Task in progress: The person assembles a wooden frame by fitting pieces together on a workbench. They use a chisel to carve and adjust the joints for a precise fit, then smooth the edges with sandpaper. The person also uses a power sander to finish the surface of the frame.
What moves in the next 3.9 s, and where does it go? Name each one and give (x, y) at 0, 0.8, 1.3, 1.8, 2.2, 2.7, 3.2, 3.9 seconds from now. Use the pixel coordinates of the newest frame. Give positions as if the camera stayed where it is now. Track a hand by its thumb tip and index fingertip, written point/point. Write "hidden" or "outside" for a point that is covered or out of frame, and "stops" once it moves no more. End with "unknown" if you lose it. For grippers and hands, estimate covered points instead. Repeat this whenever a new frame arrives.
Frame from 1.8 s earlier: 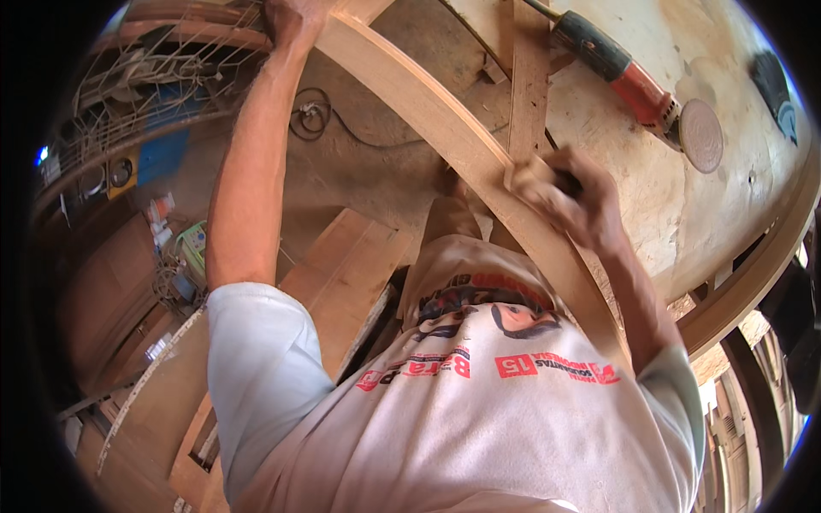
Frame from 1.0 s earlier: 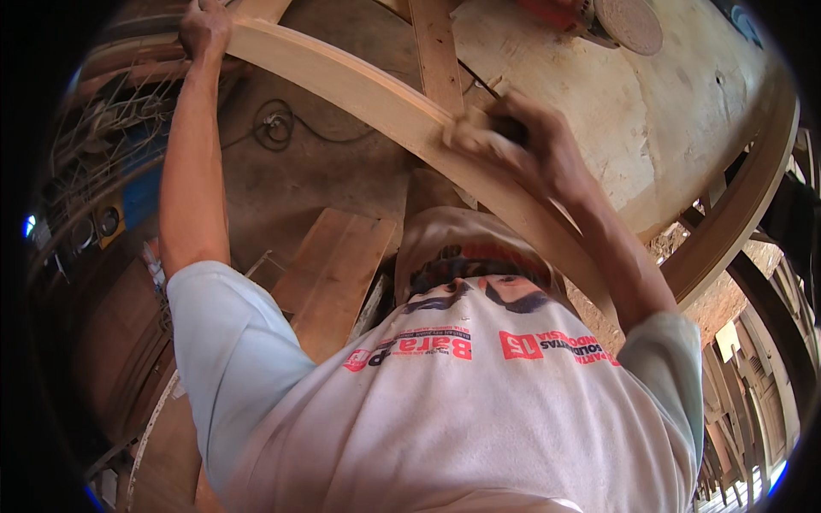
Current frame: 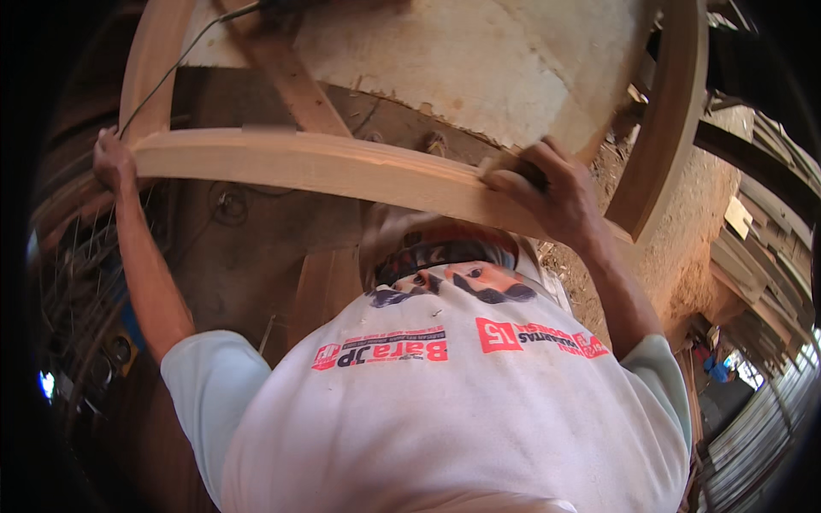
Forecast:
folded brown sandpaper: (503, 167) (630, 230) (636, 232) (649, 235) (630, 213) (609, 195) stops
left hand: (105, 130)/(112, 127) (115, 121)/(123, 119) (200, 116)/(195, 100) (321, 124)/(320, 117) (312, 146)/(320, 130) (329, 151)/(329, 135) (335, 137)/(330, 125) (320, 129)/(323, 118)
right hand: (500, 182)/(517, 172) (626, 226)/(632, 241) (631, 233)/(637, 244) (647, 235)/(653, 243) (634, 226)/(639, 219) (609, 209)/(607, 207) (614, 218)/(612, 212) (611, 208)/(611, 207)

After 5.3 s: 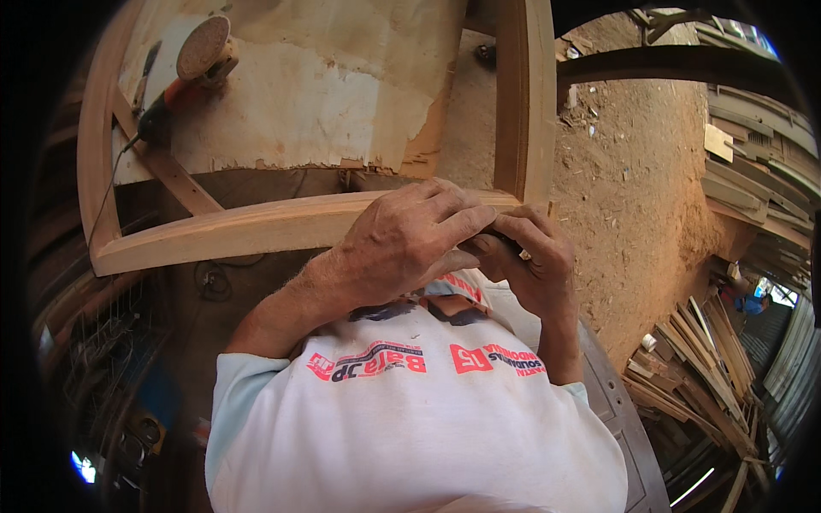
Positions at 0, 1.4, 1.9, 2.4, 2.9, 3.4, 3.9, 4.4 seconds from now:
folded brown sandpaper: (485, 239) (491, 120) (487, 108) (483, 86) outside (466, 27) (500, 49) outside
left hand: (472, 259)/(492, 208) (502, 151)/(470, 118) (496, 130)/(469, 110) (495, 101)/(461, 95) outside (474, 38)/(443, 24) (509, 58)/(481, 55) outside
right hand: (478, 245)/(488, 220) (542, 200)/(554, 186) (523, 181)/(536, 165) (527, 180)/(539, 164) (521, 180)/(533, 167) (520, 180)/(530, 167) (531, 182)/(538, 168) (532, 184)/(538, 170)

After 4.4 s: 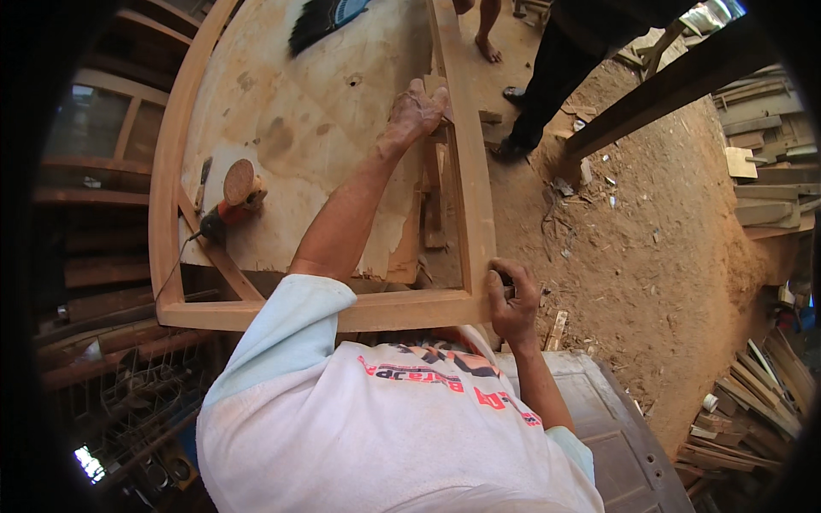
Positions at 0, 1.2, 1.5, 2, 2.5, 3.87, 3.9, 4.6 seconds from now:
folded brown sandpaper: (436, 87) (442, 201) (449, 230) (448, 204) (443, 166) (437, 48) (440, 49) (445, 84)
left hand: (446, 90)/(421, 94) (456, 211)/(432, 205) (464, 242)/(433, 231) (463, 213)/(437, 207) (462, 179)/(437, 186) (438, 38)/(423, 50) (438, 37)/(422, 50) (448, 83)/(437, 98)

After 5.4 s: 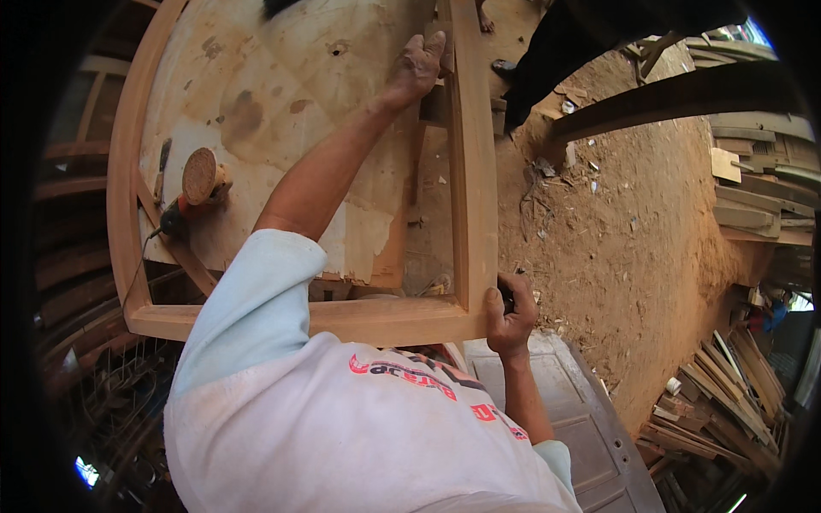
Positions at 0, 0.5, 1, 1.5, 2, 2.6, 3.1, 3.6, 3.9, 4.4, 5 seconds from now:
folded brown sandpaper: (439, 38) (441, 61) (457, 205) (473, 255) (481, 297) (428, 331) (324, 323) (246, 337) (205, 335) (139, 301) (124, 252)
left hand: (447, 40)/(433, 56) (452, 56)/(430, 68) (466, 223)/(440, 208) (477, 277)/(457, 257) (482, 302)/(485, 290) (390, 336)/(398, 322) (311, 357)/(316, 329) (322, 380)/(327, 385) (319, 380)/(321, 380) (229, 377)/(235, 376) (222, 360)/(227, 363)
right hand: (491, 291)/(497, 277) (489, 284)/(496, 270) (491, 282)/(496, 270) (491, 279)/(497, 265) (482, 319)/(507, 298) (416, 342)/(446, 305) (313, 326)/(321, 297) (243, 347)/(238, 317) (207, 343)/(195, 319) (144, 308)/(133, 291) (127, 260)/(125, 247)

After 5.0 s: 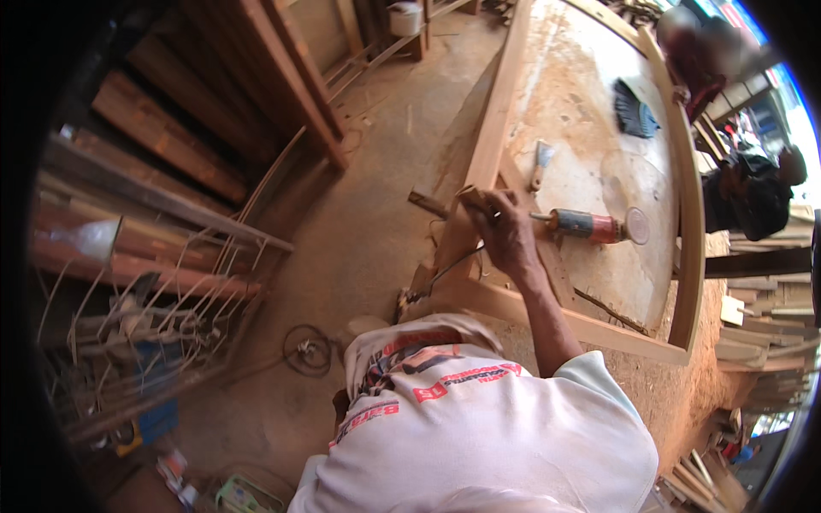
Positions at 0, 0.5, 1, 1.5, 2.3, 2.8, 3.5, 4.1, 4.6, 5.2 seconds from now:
folded brown sandpaper: (472, 199) (468, 198) (481, 217) (484, 185) (492, 103) (513, 94) (520, 20) outside outside outside
left hand: (349, 380)/(350, 385) (299, 291)/(301, 296) (282, 277)/(286, 285) (300, 236)/(303, 245) (304, 159)/(302, 167) (306, 124)/(303, 133) (368, 76)/(364, 85) (394, 57)/(388, 62) outside/(471, 9) outside
right hand: (475, 211)/(479, 196) (467, 212)/(482, 197) (477, 220)/(493, 221) (475, 187)/(492, 195) (488, 104)/(500, 107) (508, 87)/(522, 101) (517, 18)/(524, 24) outside outside outside

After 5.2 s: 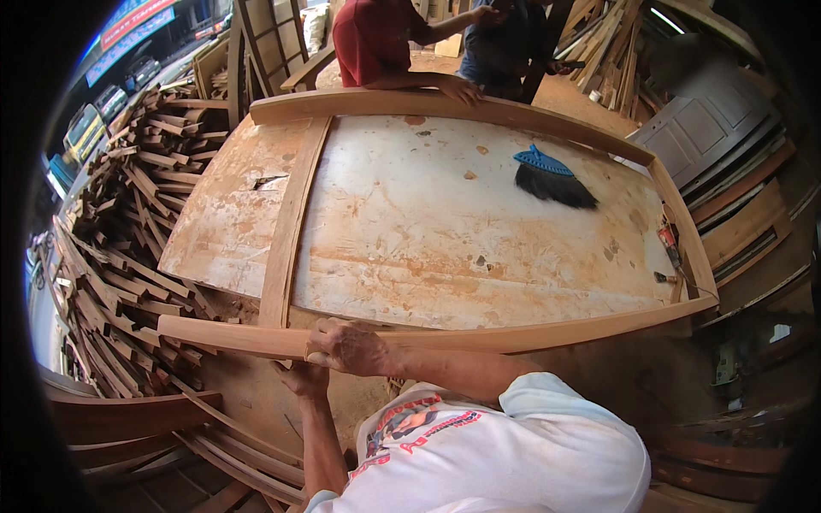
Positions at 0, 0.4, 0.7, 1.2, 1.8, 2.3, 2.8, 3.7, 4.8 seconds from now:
folded brown sandpaper: (314, 344) (292, 339) (246, 335) (208, 326) (198, 322) (177, 312) (190, 317) (233, 334) (247, 340)
left hand: (267, 357)/(291, 330) (280, 356)/(293, 341) (232, 365)/(255, 353) (165, 363)/(181, 344) (172, 315)/(187, 313) (194, 320)/(212, 324) (176, 323)/(199, 327) (188, 325)/(214, 319) (190, 340)/(223, 326)
right hand: (313, 362)/(321, 344) (290, 358)/(300, 345) (245, 351)/(249, 340) (210, 337)/(215, 329) (199, 334)/(201, 324) (176, 324)/(178, 312) (190, 322)/(193, 311) (229, 334)/(241, 335) (242, 337)/(253, 343)

